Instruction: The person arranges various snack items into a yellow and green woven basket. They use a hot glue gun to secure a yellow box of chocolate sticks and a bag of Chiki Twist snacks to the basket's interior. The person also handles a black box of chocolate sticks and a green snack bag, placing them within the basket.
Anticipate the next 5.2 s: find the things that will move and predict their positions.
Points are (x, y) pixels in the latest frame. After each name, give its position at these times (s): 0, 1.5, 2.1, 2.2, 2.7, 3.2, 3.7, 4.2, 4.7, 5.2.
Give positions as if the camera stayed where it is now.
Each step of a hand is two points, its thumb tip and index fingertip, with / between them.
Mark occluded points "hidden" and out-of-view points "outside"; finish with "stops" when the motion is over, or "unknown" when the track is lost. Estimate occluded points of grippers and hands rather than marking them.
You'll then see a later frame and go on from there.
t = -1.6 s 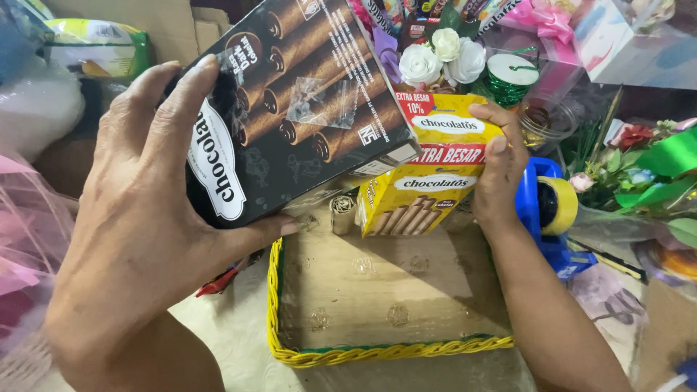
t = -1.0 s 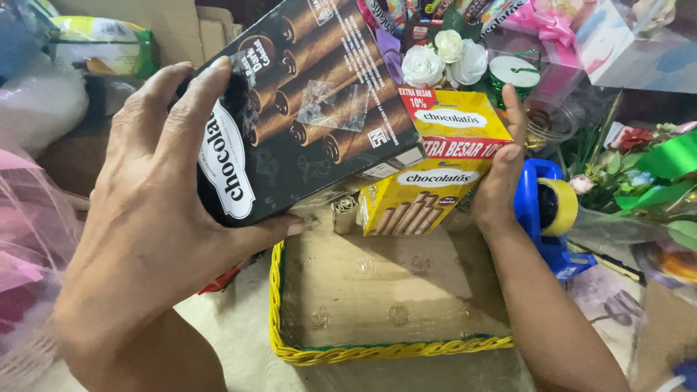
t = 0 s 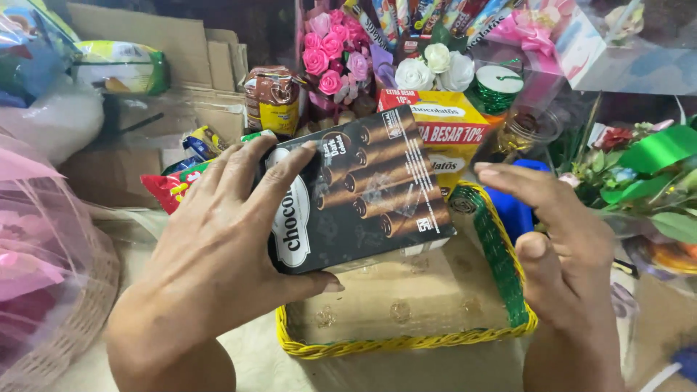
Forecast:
black Chocolatos box: (354, 191) (405, 242) (400, 216) (390, 205) (465, 226) (514, 145) (162, 54) (43, 142) (42, 179) (119, 221)
blue snack bag: (30, 52) (30, 52) (30, 52) (30, 52) (30, 52) (30, 52) (30, 52) (30, 52) (30, 52) outside
left hand: (327, 293)/(308, 141) (361, 342)/(366, 182) (354, 333)/(356, 150) (345, 320)/(346, 139) (410, 317)/(415, 158) (401, 192)/(382, 132) (165, 92)/outside (76, 97)/outside (95, 127)/outside (83, 71)/outside
right hand: (536, 240)/(491, 181) (501, 356)/(489, 187) (538, 349)/(515, 193) (504, 319)/(491, 197) (537, 346)/(607, 172) (558, 286)/(643, 237) (469, 248)/(546, 148) (468, 229)/(481, 152) (468, 231)/(476, 157) (475, 230)/(479, 166)

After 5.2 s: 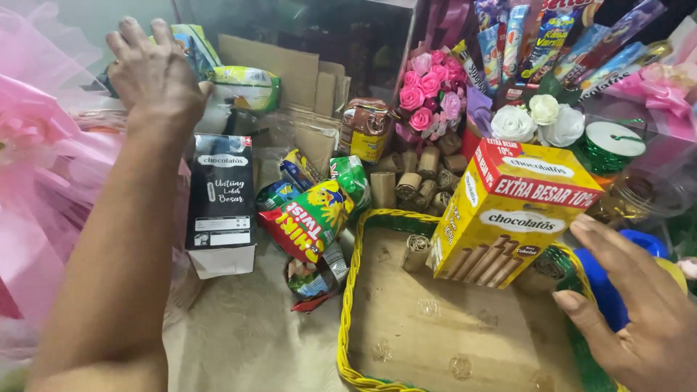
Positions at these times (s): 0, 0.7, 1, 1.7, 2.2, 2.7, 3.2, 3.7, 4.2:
Chiki Twist snack bag: (308, 220) (308, 220) (308, 220) (308, 220) (308, 220) (308, 220) (308, 220) (308, 220) (329, 226)
blue snack bag: (174, 54) (316, 123) (383, 176) stops
green Lite snack bag: (196, 46) (196, 46) (169, 44) (291, 117) (306, 168) stops
green Lite snack bag: (244, 88) (244, 88) (244, 88) (226, 79) (216, 74) (282, 135) (475, 316) (511, 295) (558, 282)
left hand: (221, 85)/(158, 38) (310, 137)/(286, 55) (271, 39)/(235, 12) (283, 89)/(286, 48) (238, 71)/(196, 47) unknown
right hand: (565, 293)/(580, 224) (561, 290)/(573, 228) (549, 284)/(555, 227) (561, 288)/(574, 227) (555, 287)/(566, 229) (583, 288)/(599, 227) (553, 316)/(512, 241) (525, 320)/(515, 237) (599, 292)/(578, 223)

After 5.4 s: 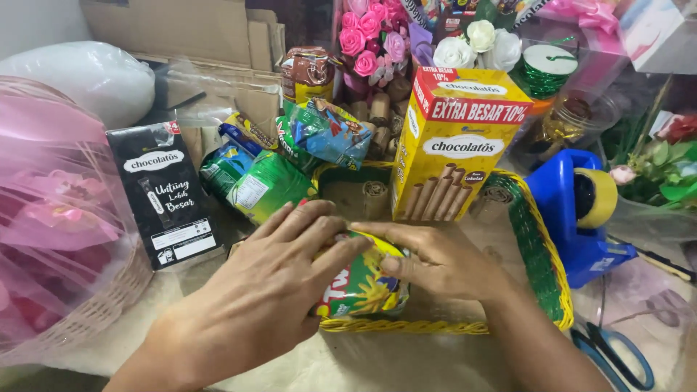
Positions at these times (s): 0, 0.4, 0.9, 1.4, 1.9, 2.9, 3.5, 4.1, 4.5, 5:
Chiki Twist snack bag: (354, 278) (404, 157) (355, 141) (362, 144) (371, 147) (383, 111) (419, 130) (416, 133) (431, 147) (437, 157)
left hand: (323, 298)/(363, 242) (378, 224)/(339, 124) (358, 187)/(341, 136) (354, 181)/(337, 123) (365, 187)/(346, 140) (345, 119)/(366, 114) (381, 141)/(409, 153) (384, 149)/(374, 154) (401, 166)/(404, 151) (405, 180)/(414, 157)
right hand: (383, 257)/(361, 215) (440, 184)/(426, 164) (451, 183)/(448, 144) (499, 176)/(487, 137) (526, 180)/(510, 140) (454, 221)/(464, 165) (427, 218)/(444, 170) (562, 182)/(570, 139) (626, 196)/(628, 205) (609, 226)/(612, 259)

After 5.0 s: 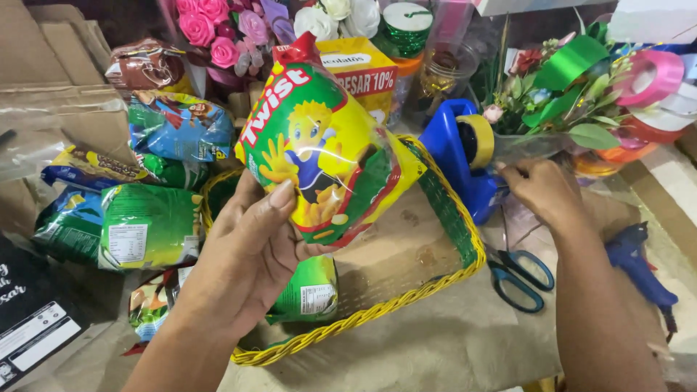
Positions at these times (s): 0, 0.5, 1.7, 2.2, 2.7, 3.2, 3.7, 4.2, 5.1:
Chiki Twist snack bag: (325, 150) (319, 152) (211, 269) (254, 250) (311, 225) (387, 191) (384, 189) (380, 189) (381, 195)
left hand: (289, 192)/(299, 158) (279, 194)/(294, 156) (349, 273)/(351, 257) unknown
right hand: (498, 166)/(508, 192) (501, 167)/(499, 171) (508, 195)/(511, 211) (505, 197)/(507, 212) (505, 205)/(508, 215) (474, 272)/(450, 258) (433, 261)/(415, 234) (429, 247)/(422, 218) (427, 276)/(461, 279)

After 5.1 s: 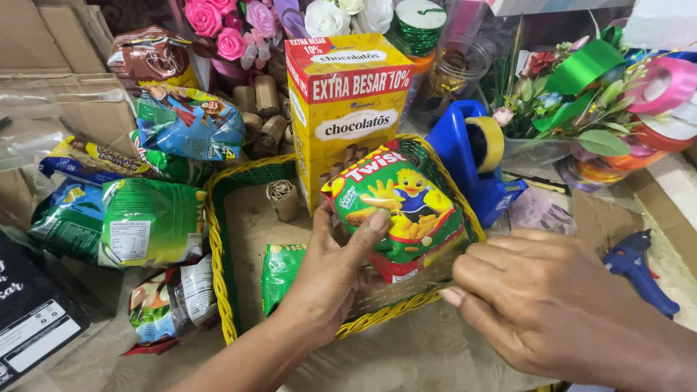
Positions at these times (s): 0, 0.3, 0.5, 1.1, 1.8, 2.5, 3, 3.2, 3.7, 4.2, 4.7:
Chiki Twist snack bag: (397, 207) (397, 206) (397, 208) (397, 208) (391, 205) (416, 244) (400, 233) (406, 229) (408, 225) (404, 227) (414, 228)
blue hot glue gun: (636, 269) (636, 269) (636, 269) (636, 269) (636, 269) (636, 269) (636, 269) (630, 258) (641, 254) (644, 327) (549, 358)
left hand: (381, 214)/(361, 192) (383, 215)/(364, 194) (386, 216)/(364, 195) (393, 220)/(369, 196) (387, 214)/(363, 201) (407, 249)/(395, 228) (387, 237)/(380, 228) (387, 233)/(380, 226) (393, 228)/(385, 224) (395, 228)/(383, 219) (389, 221)/(404, 229)
right hand: (445, 295)/(480, 299) (444, 281)/(469, 285) (439, 269)/(471, 279) (436, 261)/(473, 276) (431, 250)/(497, 243) (483, 302)/(485, 255) (654, 277)/(659, 281) (639, 298)/(649, 284) (650, 294)/(657, 269) (638, 339)/(638, 319) outside/(533, 335)

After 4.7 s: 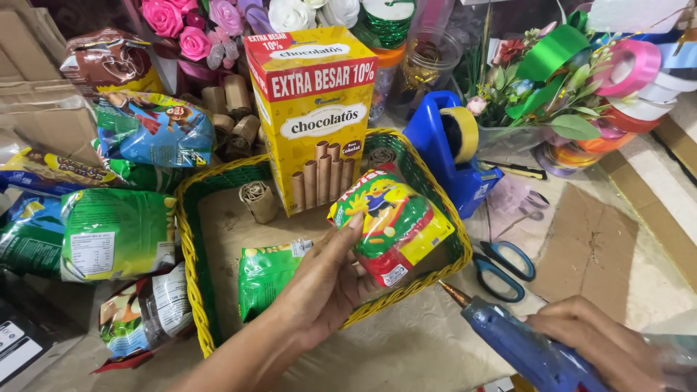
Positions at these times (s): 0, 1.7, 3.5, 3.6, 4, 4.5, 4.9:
Chiki Twist snack bag: (390, 226) (389, 224) (186, 149) (199, 151) (205, 153) (221, 149) (231, 155)
blue hot glue gun: (528, 348) (507, 326) (585, 249) (585, 249) hidden hidden hidden
left hand: (364, 222)/(381, 228) (367, 220)/(381, 220) (214, 205)/(90, 121) (223, 204)/(111, 121) (224, 199)/(134, 120) (238, 195)/(156, 119) (238, 201)/(164, 118)
right hand: (534, 386)/(514, 326) (492, 347)/(505, 318) unknown

